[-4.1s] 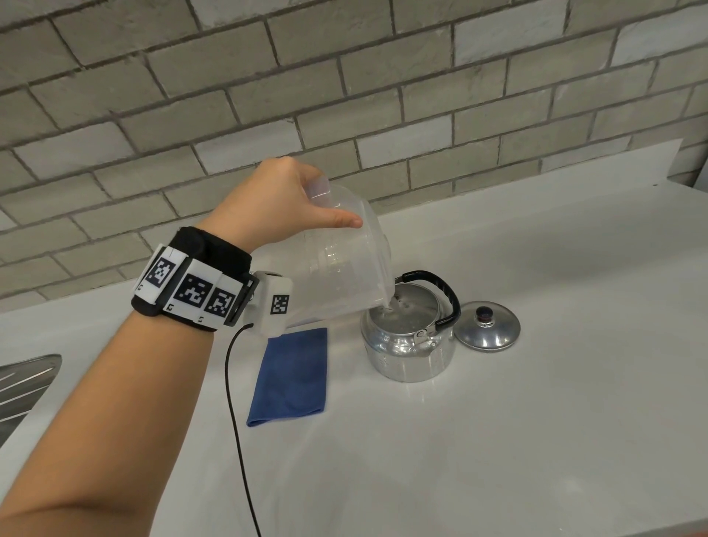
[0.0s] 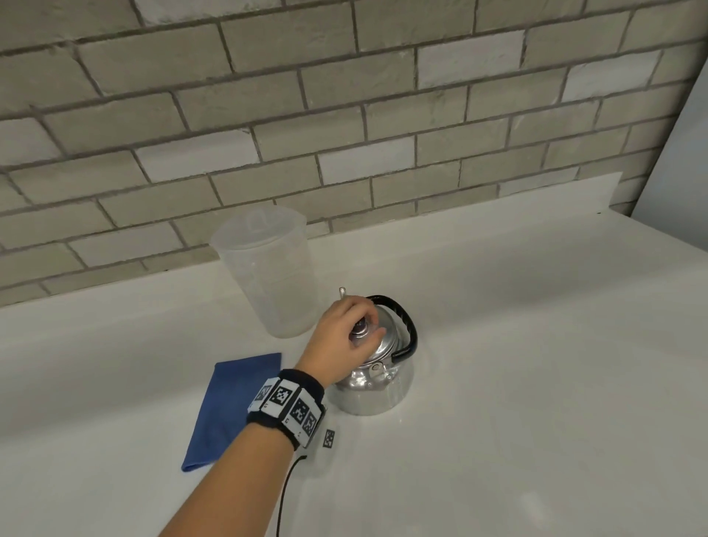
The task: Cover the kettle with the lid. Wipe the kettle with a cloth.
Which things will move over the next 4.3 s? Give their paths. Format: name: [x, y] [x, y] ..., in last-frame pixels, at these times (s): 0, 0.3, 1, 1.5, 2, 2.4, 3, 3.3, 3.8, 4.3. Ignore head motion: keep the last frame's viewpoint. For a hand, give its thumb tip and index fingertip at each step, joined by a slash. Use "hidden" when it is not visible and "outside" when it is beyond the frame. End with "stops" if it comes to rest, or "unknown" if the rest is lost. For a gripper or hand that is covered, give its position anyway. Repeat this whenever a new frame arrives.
metal kettle lid with black knob: hidden hidden [363, 334] [363, 334] [363, 334] [363, 334] [357, 334] [355, 334] [339, 326] [350, 335]
silver kettle with black handle: [374, 368] [374, 368] [374, 368] [374, 368] [379, 360] [376, 365] [369, 365] [370, 365] [357, 360] [358, 363]
blue cloth: [232, 405] [232, 405] [232, 405] [251, 393] [348, 369] [343, 365] [330, 362] [331, 363] [319, 363] [318, 364]

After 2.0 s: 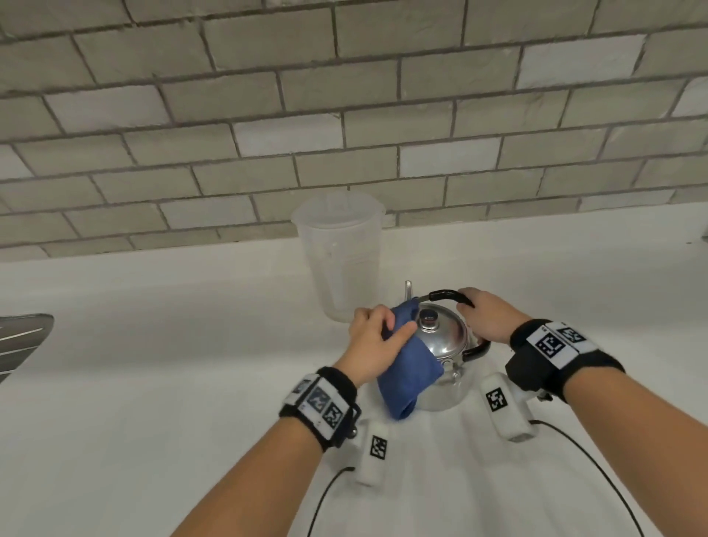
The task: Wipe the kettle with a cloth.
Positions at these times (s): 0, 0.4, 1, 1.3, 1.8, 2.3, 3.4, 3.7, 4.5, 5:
metal kettle lid with black knob: [435, 329] [435, 329] [425, 328] [427, 327] [409, 317] [419, 328] [413, 319] [415, 318] hidden hidden
silver kettle with black handle: [438, 358] [433, 362] [427, 361] [430, 361] [416, 354] [417, 357] [414, 347] [416, 347] [418, 333] [417, 343]
blue cloth: [407, 361] [399, 357] [384, 353] [385, 353] [373, 351] [373, 352] [379, 349] [374, 343] [374, 345] [361, 324]
left hand: [409, 326]/[396, 330] [391, 316]/[403, 313] [388, 309]/[387, 323] [387, 312]/[393, 313] [377, 313]/[383, 321] [370, 319]/[383, 321] [370, 315]/[377, 316] [372, 309]/[380, 315] [360, 321]/[366, 322] [335, 324]/[352, 319]
right hand: [460, 303]/[454, 300] [469, 303]/[452, 297] [453, 282]/[451, 267] [440, 352]/[436, 311] [381, 328]/[415, 298] [400, 274]/[421, 293] [439, 281]/[436, 272] [431, 336]/[437, 305] [396, 306]/[429, 288] [394, 309]/[416, 301]

